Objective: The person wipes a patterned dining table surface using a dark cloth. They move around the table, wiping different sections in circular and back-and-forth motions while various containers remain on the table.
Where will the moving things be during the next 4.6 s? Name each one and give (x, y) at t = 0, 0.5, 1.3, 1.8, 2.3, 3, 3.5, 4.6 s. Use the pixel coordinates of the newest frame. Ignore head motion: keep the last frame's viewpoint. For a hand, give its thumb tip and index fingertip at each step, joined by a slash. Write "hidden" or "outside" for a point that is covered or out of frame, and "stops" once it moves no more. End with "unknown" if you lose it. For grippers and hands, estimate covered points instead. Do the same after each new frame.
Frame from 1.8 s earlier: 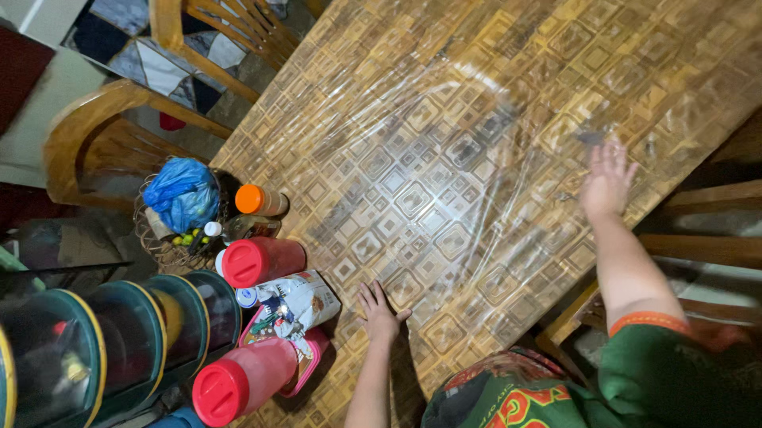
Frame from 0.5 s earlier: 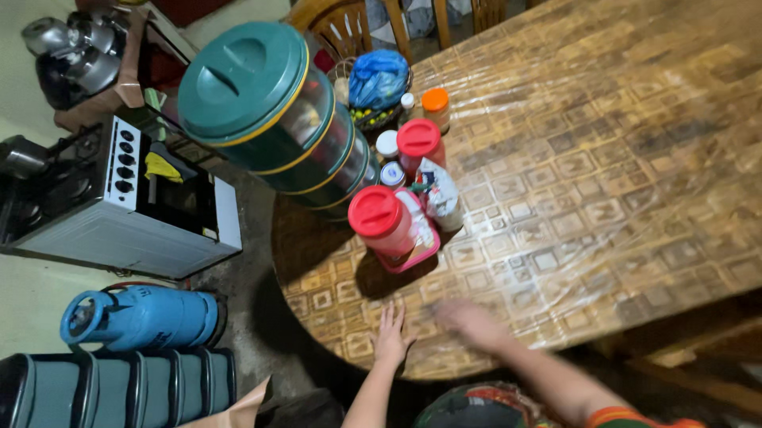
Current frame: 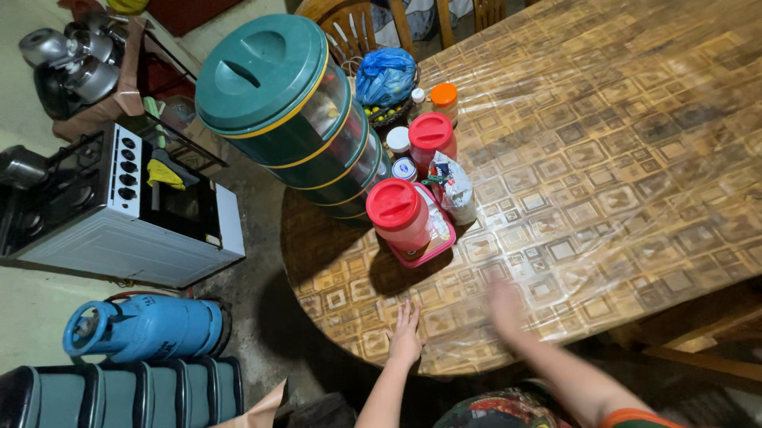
dark gray cloth: (493, 278) (608, 237) (627, 230) (468, 289) (572, 177) (640, 137) (623, 181) (608, 204)
left hand: (425, 343)/(419, 303) (426, 344)/(420, 306) (426, 348)/(401, 306) (447, 309)/(429, 287) (490, 300)/(457, 268) (490, 310)/(453, 266) (480, 300)/(453, 266) (502, 328)/(493, 286)
right hand: (494, 291)/(491, 281) (588, 266)/(598, 244) (610, 245)/(610, 238) (486, 293)/(473, 282) (569, 191)/(572, 181) (617, 147)/(622, 135) (626, 198)/(622, 185) (608, 210)/(605, 204)

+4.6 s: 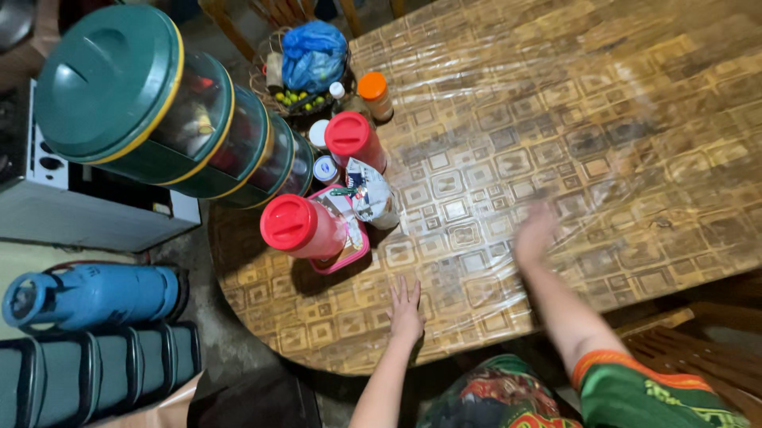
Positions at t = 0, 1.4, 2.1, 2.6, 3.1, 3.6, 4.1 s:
dark gray cloth: (536, 207) (663, 197) (682, 195) (532, 285) (526, 264) (593, 173) (471, 252)
left hand: (423, 322)/(419, 281) (506, 310)/(476, 277) (518, 308)/(488, 268) (525, 310)/(492, 269) (521, 306)/(491, 270) (510, 310)/(486, 289) (408, 319)/(377, 300)
right hand: (534, 214)/(534, 206) (630, 226)/(641, 202) (673, 216)/(663, 199) (559, 295)/(537, 279) (539, 270)/(526, 257) (580, 206)/(592, 177) (475, 262)/(468, 253)

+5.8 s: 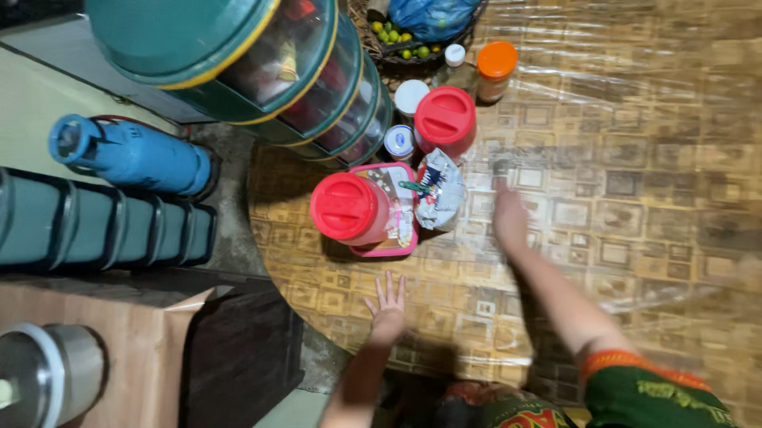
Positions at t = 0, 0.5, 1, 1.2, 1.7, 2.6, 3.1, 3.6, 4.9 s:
dark gray cloth: (500, 174) (640, 258) (567, 323) (563, 316) (564, 350) (507, 306) (338, 215) hidden (605, 365)
left hand: (415, 331)/(401, 275) (412, 344)/(399, 281) (410, 346)/(400, 296) (384, 319)/(382, 292) (371, 313)/(371, 292) (354, 312)/(360, 294) (313, 296)/(313, 273) (308, 299)/(314, 283) (393, 310)/(393, 286)
right hand: (513, 194)/(510, 180) (629, 257)/(630, 243) (559, 331)/(560, 316) (538, 328)/(540, 314) (537, 359)/(552, 338) (484, 317)/(495, 306) (338, 236)/(329, 216) (307, 219)/(301, 203) (579, 378)/(598, 364)

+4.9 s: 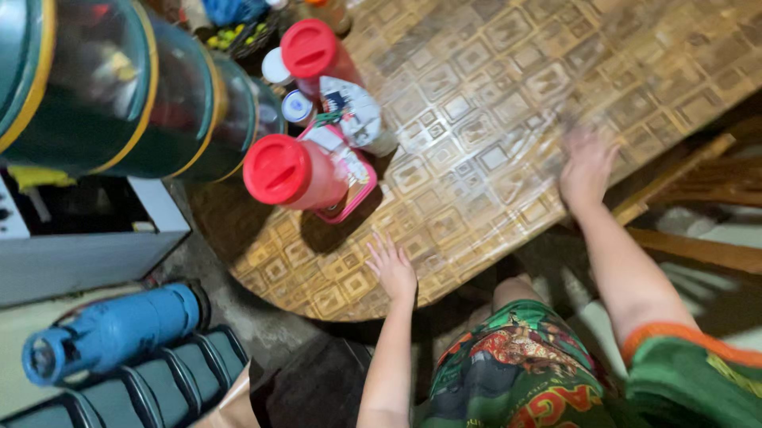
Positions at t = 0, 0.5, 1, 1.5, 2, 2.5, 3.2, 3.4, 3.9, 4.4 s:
dark gray cloth: (574, 128) (460, 229) (473, 169) (633, 23) (561, 42) (569, 46) (506, 81) (498, 77) (559, 8) (430, 68)
left hand: (402, 249)/(386, 231) (410, 240)/(387, 226) (436, 196)/(427, 175) (446, 151)/(441, 134) (451, 142)/(447, 124) (452, 134)/(446, 121) (482, 90)/(458, 86) (449, 108)/(427, 96) (428, 137)/(410, 117) (428, 140)/(411, 122)
right hand: (567, 156)/(570, 132) (481, 245)/(467, 231) (476, 188)/(461, 171) (620, 51)/(615, 40) (566, 67)/(554, 44) (568, 52)/(578, 43) (528, 58)/(531, 47) (496, 68)/(494, 50) (554, 19)/outside (432, 73)/(418, 73)

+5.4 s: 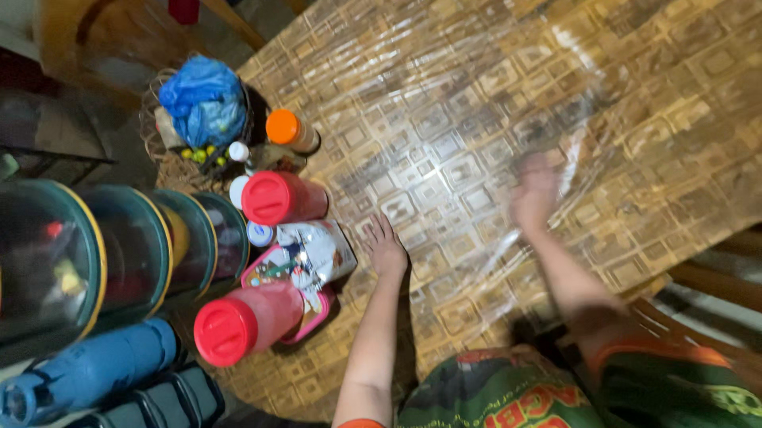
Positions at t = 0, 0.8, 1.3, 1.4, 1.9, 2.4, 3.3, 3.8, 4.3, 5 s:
dark gray cloth: (531, 165) (530, 227) (506, 248) (477, 230) (561, 186) (561, 219) (604, 231) (564, 267) (536, 234) (616, 116)
left hand: (396, 236)/(381, 214) (417, 227)/(403, 207) (488, 226)/(484, 202) (441, 216)/(437, 203) (419, 269)/(408, 246) (423, 290)/(412, 265) (442, 310)/(422, 280) (441, 316)/(410, 289) (443, 306)/(413, 282) (469, 287)/(427, 261)
right hand: (521, 183)/(522, 165) (576, 181)/(530, 162) (550, 187)/(538, 177) (481, 228)/(485, 210) (542, 182)/(553, 163) (551, 233)/(556, 209) (595, 218)/(627, 204) (583, 295)/(553, 280) (520, 242)/(511, 223) (615, 126)/(607, 94)

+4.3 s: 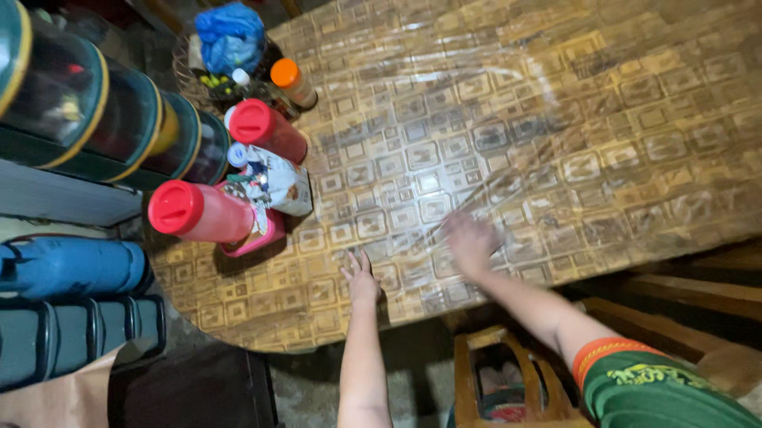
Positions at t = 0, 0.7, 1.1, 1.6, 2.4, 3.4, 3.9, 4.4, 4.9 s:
dark gray cloth: (472, 234) (562, 157) (525, 250) (650, 90) hidden (740, 85) (550, 256) (739, 88) (559, 237)
left hand: (380, 280)/(361, 249) (406, 269)/(379, 236) (496, 248)/(454, 214) (534, 252)/(474, 221) (540, 250)/(480, 218) (487, 247)/(472, 226) (487, 248)/(474, 227) (486, 240)/(473, 228) (483, 238)/(477, 226)
right hand: (457, 237)/(454, 219) (559, 164)/(560, 138) (543, 269)/(518, 264) (653, 107)/(650, 88) (716, 94)/(717, 65) (710, 92)/(714, 82) (568, 260)/(541, 253) (707, 95)/(712, 80) (574, 232)/(548, 230)

